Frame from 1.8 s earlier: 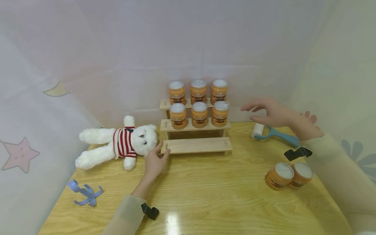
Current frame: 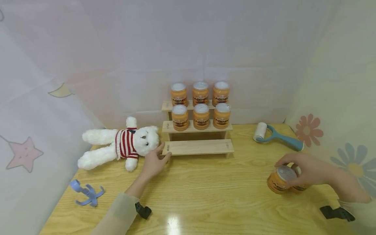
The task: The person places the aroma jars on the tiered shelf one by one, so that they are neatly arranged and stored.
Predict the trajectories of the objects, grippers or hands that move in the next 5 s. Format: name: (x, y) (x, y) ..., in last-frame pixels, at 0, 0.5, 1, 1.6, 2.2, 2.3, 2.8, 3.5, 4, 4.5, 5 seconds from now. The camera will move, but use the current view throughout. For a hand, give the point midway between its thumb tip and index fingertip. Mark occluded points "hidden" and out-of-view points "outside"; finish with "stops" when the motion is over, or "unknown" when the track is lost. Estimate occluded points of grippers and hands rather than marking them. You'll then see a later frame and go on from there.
orange aroma jar with white lid: (281, 180) (279, 177) (263, 158) (246, 143) (225, 142) (221, 142) (210, 141) (195, 140) (189, 140) (182, 140) (182, 141)
right hand: (274, 175) (272, 173) (257, 155) (239, 141) (219, 138) (215, 138) (203, 138) (187, 136) (181, 137) (174, 137) (172, 138)

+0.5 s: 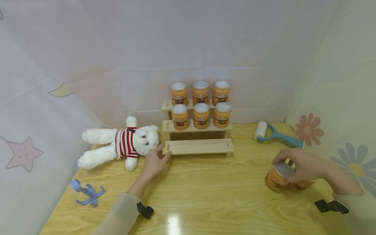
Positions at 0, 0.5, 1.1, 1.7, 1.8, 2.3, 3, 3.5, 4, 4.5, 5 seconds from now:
orange aroma jar with white lid: (279, 177) (263, 158) (246, 143) (225, 141) (221, 142) (210, 141) (195, 139) (189, 139) (182, 140) (181, 141) (179, 141)
right hand: (272, 172) (258, 155) (240, 141) (219, 137) (215, 137) (203, 137) (187, 135) (181, 137) (174, 137) (172, 137) (170, 137)

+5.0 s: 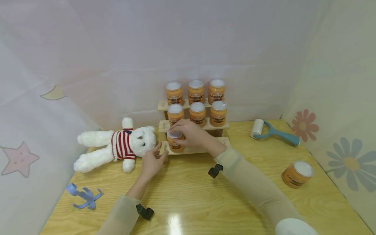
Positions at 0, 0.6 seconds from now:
right hand: (166, 137) (191, 124)

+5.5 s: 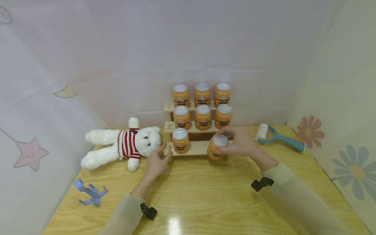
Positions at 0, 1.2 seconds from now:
orange aroma jar with white lid: (217, 147) (204, 140)
right hand: (212, 142) (196, 135)

